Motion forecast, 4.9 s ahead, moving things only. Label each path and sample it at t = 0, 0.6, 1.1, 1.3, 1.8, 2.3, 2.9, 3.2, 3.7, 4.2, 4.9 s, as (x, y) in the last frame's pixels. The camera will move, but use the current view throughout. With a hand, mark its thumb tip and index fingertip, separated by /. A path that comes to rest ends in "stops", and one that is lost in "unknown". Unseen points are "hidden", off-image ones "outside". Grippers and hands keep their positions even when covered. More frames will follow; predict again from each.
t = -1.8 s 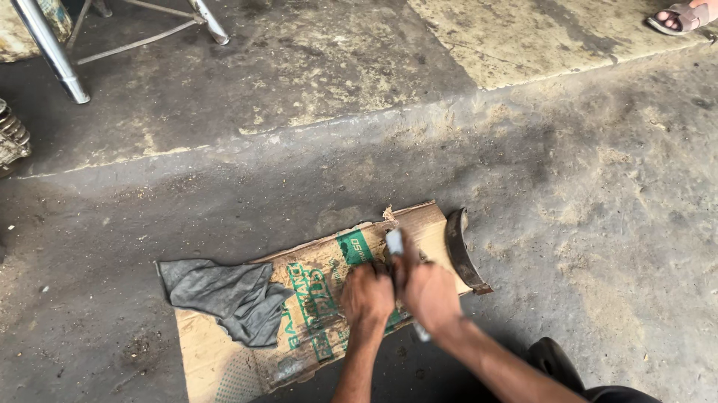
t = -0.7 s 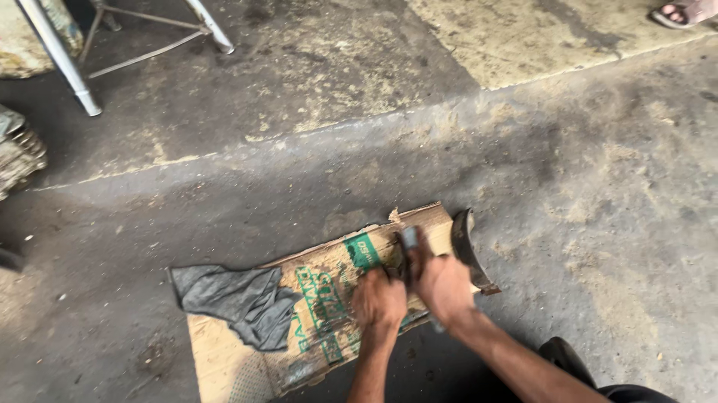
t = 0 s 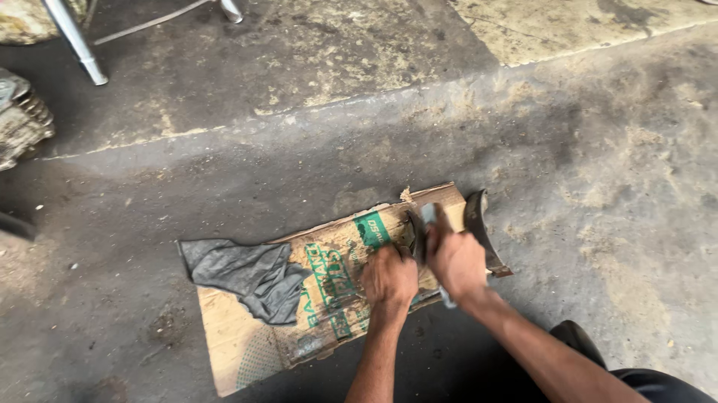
curved metal brake shoe: (417, 242) (419, 238) (412, 238) (406, 240) (407, 239) (395, 242) (410, 241) stops
flat metal file: (435, 244) (437, 243) (432, 249) (421, 251) (437, 231) (420, 232) (425, 242) (424, 238) (422, 250) (430, 227) (433, 233)
left hand: (400, 244)/(403, 262) (403, 245)/(407, 263) (394, 242)/(401, 260) (396, 244)/(398, 256) (383, 242)/(396, 250) (373, 230)/(395, 246) (391, 236)/(407, 260) (389, 237)/(401, 257) (389, 237)/(395, 253) (394, 239)/(403, 257) (392, 239)/(405, 259)
right hand: (434, 227)/(441, 205) (433, 222)/(443, 201) (428, 236)/(438, 209) (415, 240)/(423, 208) (430, 215)/(437, 203) (415, 226)/(406, 209) (421, 240)/(410, 226) (420, 234)/(414, 217) (416, 246)/(411, 223) (422, 221)/(420, 199) (419, 231)/(421, 212)

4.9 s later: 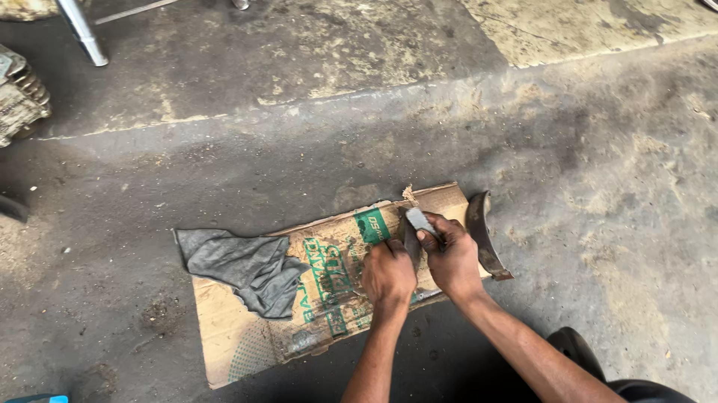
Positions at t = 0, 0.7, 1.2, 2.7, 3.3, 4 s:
curved metal brake shoe: (412, 243) (409, 243) (408, 245) (410, 246) (407, 243) (398, 234)
flat metal file: (433, 236) (432, 257) (430, 245) (425, 236) (420, 232) (411, 219)
left hand: (391, 241)/(403, 261) (391, 240)/(402, 260) (387, 240)/(399, 259) (392, 234)/(396, 254) (388, 237)/(394, 255) (378, 218)/(399, 225)
right hand: (419, 233)/(421, 214) (416, 236)/(417, 213) (422, 240)/(422, 224) (422, 237)/(417, 219) (417, 227)/(409, 211) (414, 219)/(415, 207)

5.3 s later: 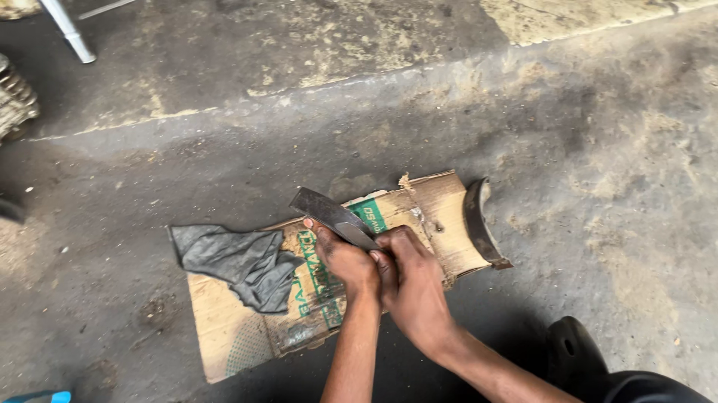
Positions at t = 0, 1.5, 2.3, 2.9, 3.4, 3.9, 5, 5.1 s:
curved metal brake shoe: (346, 224) (347, 224) (355, 225) (393, 253) (390, 276) (352, 283) (400, 257) (402, 258)
flat metal file: hidden hidden (388, 233) (411, 213) (408, 245) (393, 260) (420, 249) (398, 269)
left hand: (303, 222)/(347, 217) (308, 222)/(352, 225) (316, 221)/(359, 228) (368, 224)/(386, 225) (374, 219)/(382, 248) (363, 312)/(349, 283) (400, 280)/(384, 271) (405, 282)/(386, 274)
right hand: (383, 252)/(383, 244) (393, 263)/(379, 245) (402, 246)/(392, 227) (416, 220)/(414, 205) (381, 238)/(382, 246) (389, 239)/(386, 249) (437, 275)/(433, 259) (417, 288)/(421, 277)

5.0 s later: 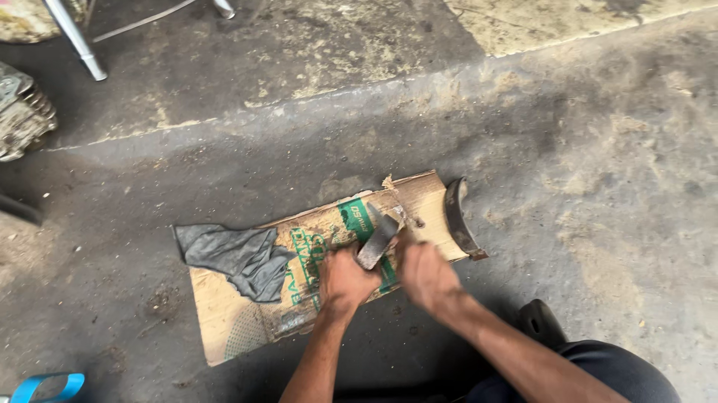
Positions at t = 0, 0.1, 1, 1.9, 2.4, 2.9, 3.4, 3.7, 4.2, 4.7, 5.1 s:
flat metal file: (393, 233) (379, 255) (403, 230) (380, 252) (389, 249) (382, 245) (375, 249) (376, 252) (402, 253) (390, 238) (386, 228)
left hand: (377, 261)/(364, 255) (381, 262)/(366, 257) (380, 262)/(365, 259) (383, 260)/(368, 258) (389, 258)/(368, 254) (385, 259)/(369, 255) (382, 263)/(369, 255) (380, 261)/(369, 253) (384, 262)/(370, 253) (384, 257)/(365, 238) (393, 259)/(376, 236)
right hand: (408, 255)/(404, 241) (396, 271)/(401, 262) (407, 250)/(406, 233) (388, 262)/(396, 261) (397, 266)/(404, 262) (392, 266)/(399, 258) (398, 271)/(388, 241) (406, 271)/(390, 246) (420, 271)/(419, 253) (401, 255)/(403, 246) (407, 238)/(383, 219)

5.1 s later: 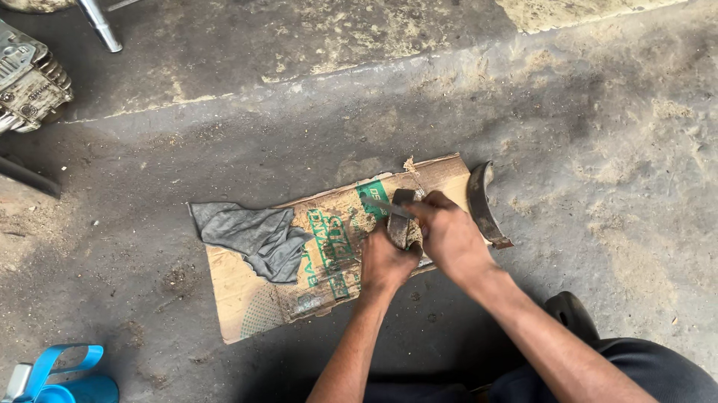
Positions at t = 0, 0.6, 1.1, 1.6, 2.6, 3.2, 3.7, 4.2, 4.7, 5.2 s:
curved metal brake shoe: (401, 217) (413, 216) (414, 218) (415, 223) (418, 216) (418, 216) (421, 223) (411, 209) stops
flat metal file: (408, 214) (408, 233) (412, 237) (423, 216) (420, 218) (410, 236) (426, 210) (398, 226) (406, 230) (405, 222)
left hand: (412, 246)/(395, 221) (423, 240)/(410, 238) (420, 243)/(407, 244) (428, 240)/(410, 229) (423, 236)/(407, 228) (418, 236)/(407, 233) (426, 240)/(414, 230) (408, 233)/(405, 233) (413, 235)/(404, 223) (412, 228)/(405, 230)
right hand: (430, 225)/(406, 204) (428, 241)/(409, 221) (431, 249)/(411, 227) (428, 237)/(410, 202) (420, 240)/(405, 209) (420, 252)/(404, 227) (439, 223)/(420, 200) (412, 237)/(395, 214) (425, 243)/(399, 219) (413, 237)/(399, 205)

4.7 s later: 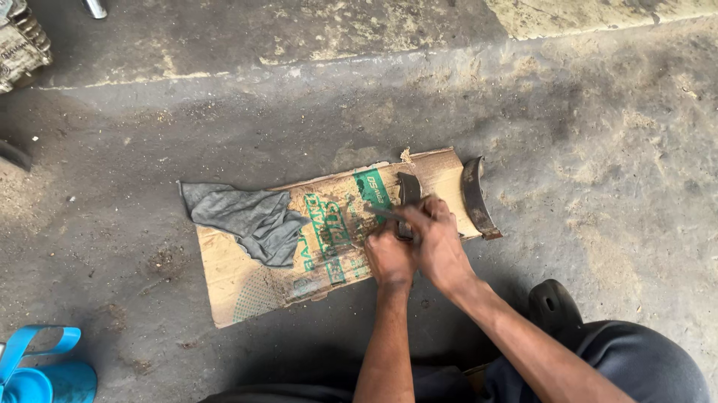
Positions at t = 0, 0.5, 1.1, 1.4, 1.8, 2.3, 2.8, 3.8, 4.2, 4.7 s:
curved metal brake shoe: (408, 204) (405, 204) (406, 210) (407, 209) (406, 203) (403, 202) (403, 209) (406, 223) (395, 209) (361, 238)
flat metal file: (404, 218) (404, 210) (413, 213) (409, 203) (404, 221) (403, 209) (445, 213) (426, 207) (434, 199) (444, 184)
left hand: (407, 226)/(398, 215) (407, 218)/(399, 221) (414, 225)/(400, 217) (411, 226)/(401, 221) (404, 229)/(397, 220) (410, 218)/(399, 216) (415, 227)/(397, 205) (391, 230)/(387, 221) (404, 238)/(387, 220) (360, 264)/(341, 218)
right hand: (421, 231)/(397, 208) (411, 225)/(398, 193) (418, 217)/(406, 194) (423, 218)/(407, 191) (411, 232)/(399, 206) (413, 217)/(398, 194) (456, 222)/(439, 200) (437, 214)/(426, 194) (438, 208)/(425, 195) (443, 187)/(448, 181)

